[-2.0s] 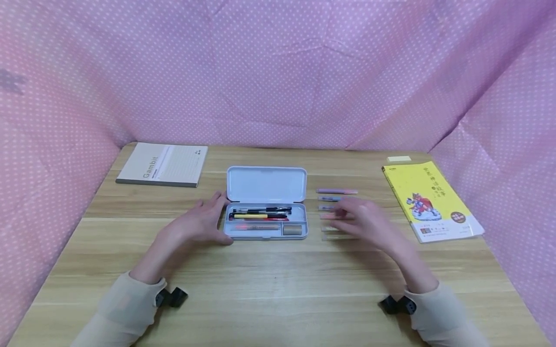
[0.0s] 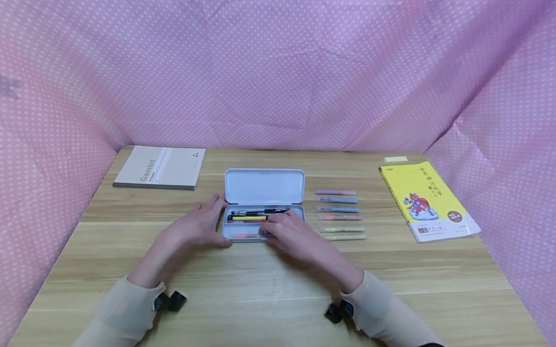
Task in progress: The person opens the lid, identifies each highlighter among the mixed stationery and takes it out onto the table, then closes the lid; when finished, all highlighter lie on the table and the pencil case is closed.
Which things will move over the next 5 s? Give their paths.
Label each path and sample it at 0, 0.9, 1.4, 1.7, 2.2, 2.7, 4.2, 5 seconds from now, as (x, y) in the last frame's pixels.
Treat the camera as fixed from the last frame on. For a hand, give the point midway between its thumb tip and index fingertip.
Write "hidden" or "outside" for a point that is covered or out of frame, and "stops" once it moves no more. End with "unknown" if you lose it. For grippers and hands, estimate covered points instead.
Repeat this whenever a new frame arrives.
orange-pink highlighter: (254, 236) (255, 235) (257, 234) (281, 225) (340, 233) (342, 246) stops
right hand: (259, 238) (260, 238) (263, 235) (292, 228) (349, 235) (353, 248) stops

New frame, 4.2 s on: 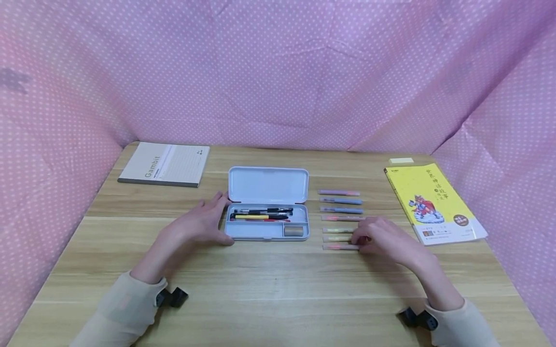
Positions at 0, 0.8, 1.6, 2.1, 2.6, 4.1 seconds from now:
light blue hinged pencil case: (268, 203) (268, 203) (268, 203) (268, 203) (268, 204) (265, 220)
right hand: (355, 251) (356, 252) (336, 205) (310, 168) (303, 172) (284, 208)

